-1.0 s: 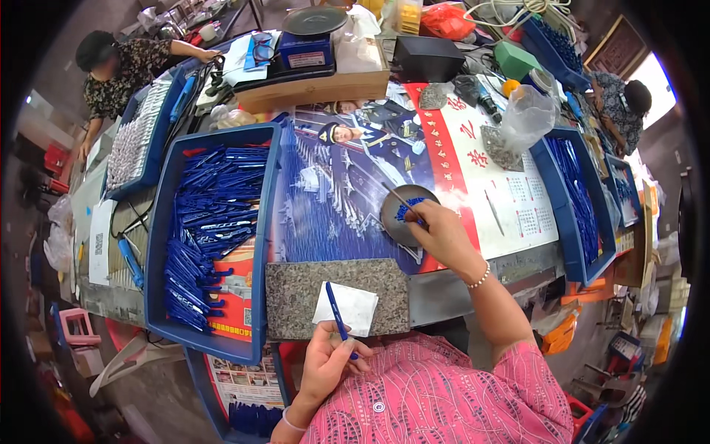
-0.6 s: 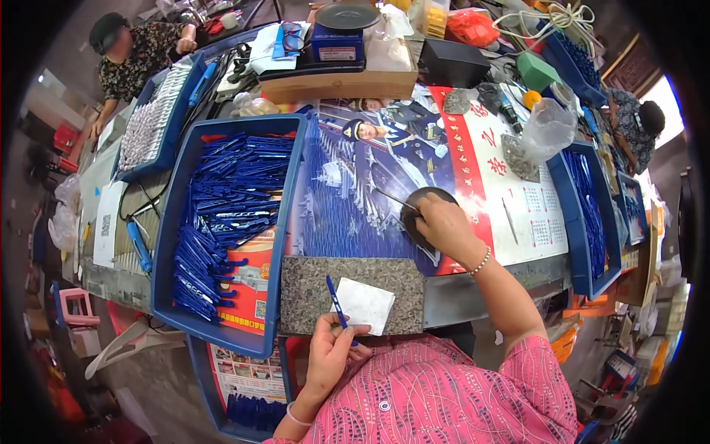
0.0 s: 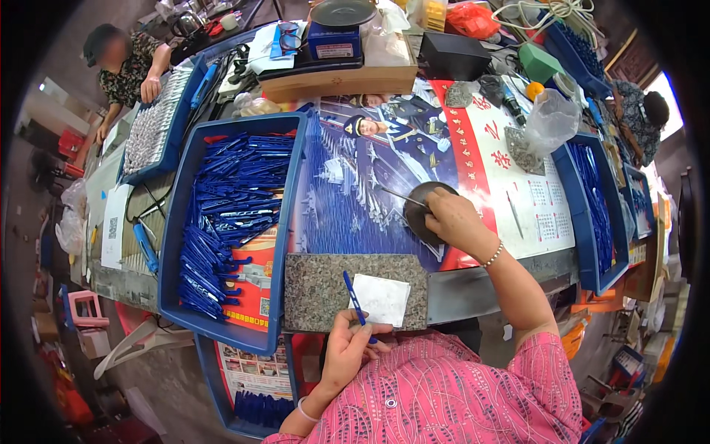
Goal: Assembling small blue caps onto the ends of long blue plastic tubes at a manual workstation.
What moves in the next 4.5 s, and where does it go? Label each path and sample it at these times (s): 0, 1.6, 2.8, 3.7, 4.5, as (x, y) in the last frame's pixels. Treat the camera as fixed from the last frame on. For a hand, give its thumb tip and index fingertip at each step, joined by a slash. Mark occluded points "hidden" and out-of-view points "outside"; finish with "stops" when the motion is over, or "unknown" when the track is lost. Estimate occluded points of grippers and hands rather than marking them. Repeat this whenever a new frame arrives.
long blue plastic tube: (357, 305) (348, 303) (356, 313) (368, 302) (383, 297)
thin metal rod tool: (407, 199) (341, 100) (431, 212) (451, 254) (418, 285)
left hand: (366, 326)/(365, 317) (357, 325)/(355, 315) (361, 340)/(362, 329) (372, 330)/(372, 314) (384, 329)/(384, 312)
right hand: (431, 216)/(435, 210) (336, 119)/(333, 120) (446, 230)/(446, 224) (430, 293)/(430, 285) (408, 319)/(406, 312)

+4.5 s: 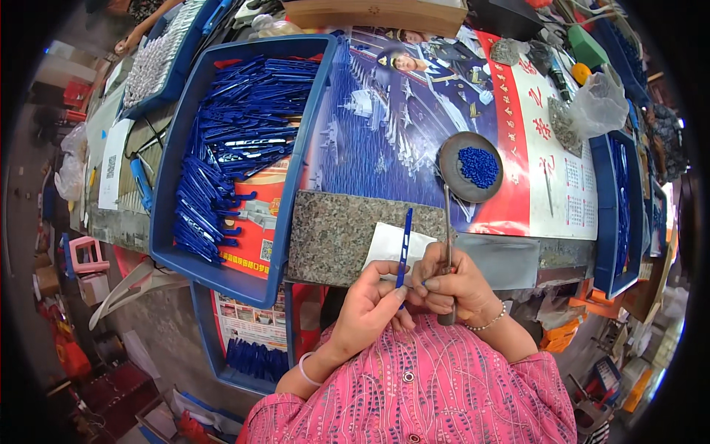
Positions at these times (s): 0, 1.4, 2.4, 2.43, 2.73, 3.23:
thin metal rod tool: (448, 246) (420, 285) (432, 264) (432, 263) (442, 247) (431, 256)
left hand: (401, 290)/(402, 271) (404, 296)/(401, 275) (403, 301)/(401, 276) (403, 301)/(400, 277) (403, 299)/(403, 277) (390, 299)/(390, 281)
right hand: (431, 284)/(429, 275) (414, 293)/(417, 284) (415, 292)/(418, 286) (414, 291)/(418, 287) (418, 280)/(421, 274) (423, 267)/(419, 259)

